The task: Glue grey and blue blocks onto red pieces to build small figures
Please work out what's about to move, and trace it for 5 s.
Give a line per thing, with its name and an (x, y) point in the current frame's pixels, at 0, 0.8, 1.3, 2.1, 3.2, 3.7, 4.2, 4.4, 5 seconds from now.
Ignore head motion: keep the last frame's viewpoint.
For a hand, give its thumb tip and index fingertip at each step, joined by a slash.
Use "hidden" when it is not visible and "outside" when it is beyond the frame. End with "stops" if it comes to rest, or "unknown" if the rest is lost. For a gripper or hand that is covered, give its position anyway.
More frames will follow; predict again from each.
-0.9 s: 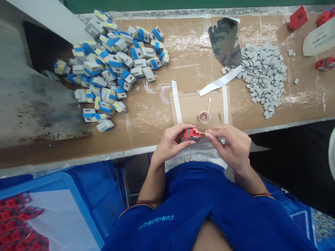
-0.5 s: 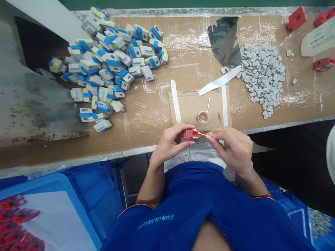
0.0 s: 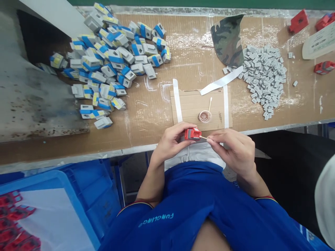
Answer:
red figure body piece: (192, 134) (192, 135) (170, 142) (145, 155) (180, 154) (181, 148) (184, 166) (182, 172) (176, 180)
cotton swab glue applicator: (205, 138) (215, 121) (212, 116) stops
grey and blue head block: (150, 71) (150, 71) (150, 71) (159, 124) (187, 156) (186, 144) (185, 157) (182, 161) (176, 169)
left hand: (196, 143)/(198, 129) (196, 143)/(197, 129) (175, 151)/(174, 135) (149, 167)/(150, 145) (186, 166)/(190, 144) (187, 156)/(187, 132) (189, 166)/(186, 143) (188, 171)/(179, 147) (180, 169)/(172, 154)
right hand: (207, 140)/(209, 146) (221, 121)/(221, 124) (200, 122)/(199, 100) (154, 132)/(158, 119) (192, 157)/(188, 148) (190, 150)/(183, 134) (186, 176)/(189, 148) (186, 178)/(185, 150) (187, 189)/(180, 165)

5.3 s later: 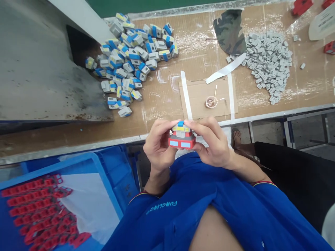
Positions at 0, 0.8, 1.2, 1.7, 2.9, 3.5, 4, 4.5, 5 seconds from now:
red figure body piece: hidden (182, 135) (180, 135) hidden (159, 146) (157, 145) (153, 140) (148, 141) (145, 145)
grey and blue head block: (181, 128) (173, 123) (173, 122) (169, 129) (166, 130) (164, 129) stops
left hand: (185, 146)/(176, 123) (172, 144)/(163, 119) (174, 143)/(165, 120) (177, 150)/(167, 125) (172, 151)/(163, 127) (172, 152)/(162, 127) (172, 149)/(163, 125) (173, 147)/(165, 125) (175, 147)/(165, 125)
right hand: (189, 150)/(181, 121) (175, 149)/(167, 120) (176, 148)/(168, 122) (181, 150)/(170, 123) (176, 149)/(165, 125) (175, 150)/(165, 127) (174, 146)/(165, 122) stops

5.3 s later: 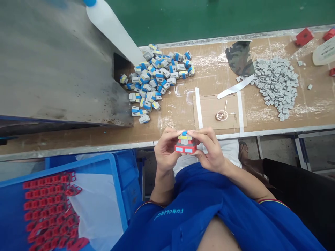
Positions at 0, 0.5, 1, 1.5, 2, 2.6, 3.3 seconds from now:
red figure body piece: (185, 149) (171, 138) (190, 144) (195, 149) (195, 152) outside outside
grey and blue head block: (185, 136) (177, 130) (192, 133) (194, 137) (195, 139) outside hidden
left hand: (190, 153)/(182, 133) (177, 139)/(183, 130) (190, 149)/(187, 132) (199, 151)/(193, 134) (198, 154)/(197, 136) (230, 5)/(222, 0) (156, 119)/(158, 117)
right hand: (192, 155)/(187, 132) (193, 154)/(192, 131) (192, 154)/(193, 129) (193, 158)/(193, 134) (191, 161)/(193, 138) (244, 121)/(243, 132) (244, 122)/(246, 132)

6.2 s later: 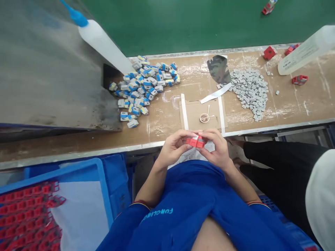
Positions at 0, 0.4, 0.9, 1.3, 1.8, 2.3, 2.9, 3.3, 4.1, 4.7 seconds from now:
cotton swab glue applicator: (209, 117) (209, 117) (209, 117) (209, 117) (209, 117) (208, 116) (206, 117) (206, 117) (206, 119) (200, 123)
red figure body piece: (195, 142) (195, 141) (197, 142) (194, 135) (192, 129) stops
left hand: (194, 147)/(196, 138) (199, 150)/(197, 133) (202, 149)/(199, 134) (201, 142)/(194, 130) (196, 135)/(193, 122) stops
right hand: (196, 147)/(196, 136) (195, 144)/(191, 133) (198, 143)/(196, 133) (199, 138)/(195, 130) (218, 122)/(216, 122) (210, 117)/(208, 116) (207, 115)/(208, 120) (210, 114)/(211, 119) (212, 114)/(214, 118) (201, 122)/(202, 125)

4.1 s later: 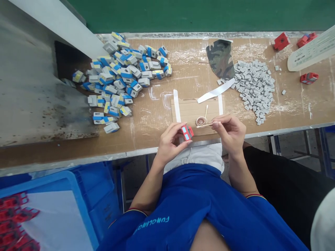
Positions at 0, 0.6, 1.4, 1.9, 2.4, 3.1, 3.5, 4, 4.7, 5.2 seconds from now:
cotton swab glue applicator: (205, 125) (197, 131) (195, 132) (207, 122) stops
red figure body piece: (187, 132) (188, 133) (189, 134) (188, 134) (185, 134) (185, 134) (188, 138) (188, 140) (188, 140) (191, 147)
small grey block: hidden hidden hidden hidden hidden (247, 108) (218, 141) (193, 138) hidden hidden
left hand: (192, 142)/(188, 125) (193, 142)/(190, 125) (193, 143)/(190, 125) (192, 142)/(189, 126) (188, 142)/(185, 126) (189, 142)/(186, 127) (192, 147)/(189, 130) (192, 147)/(190, 130) (190, 147)/(190, 131) (191, 155)/(197, 139)
right hand: (213, 122)/(214, 125) (199, 130)/(200, 134) (196, 132)/(197, 137) (211, 121)/(211, 124) (244, 106)/(242, 103) (246, 109)/(244, 106) (216, 138)/(214, 137) (193, 138)/(193, 138) (193, 139)/(191, 144) (190, 149)/(199, 151)

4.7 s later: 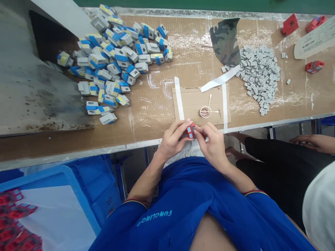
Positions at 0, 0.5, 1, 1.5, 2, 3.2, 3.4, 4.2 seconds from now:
red figure body piece: (191, 131) (194, 138) (194, 137) (192, 133) (189, 131) (190, 135) (190, 136) (185, 129)
left hand: (193, 138)/(194, 122) (195, 146)/(201, 130) (194, 143)/(200, 129) (192, 144)/(195, 122) (191, 140)/(193, 123) (192, 144)/(195, 128) (192, 146)/(196, 132) (189, 138)/(184, 126)
right hand: (197, 130)/(195, 135) (195, 139)/(202, 142) (195, 137)/(199, 141) (195, 138)/(199, 143) (192, 134)/(198, 141) (193, 141)/(199, 146) (193, 143)/(201, 149) (188, 146)/(189, 133)

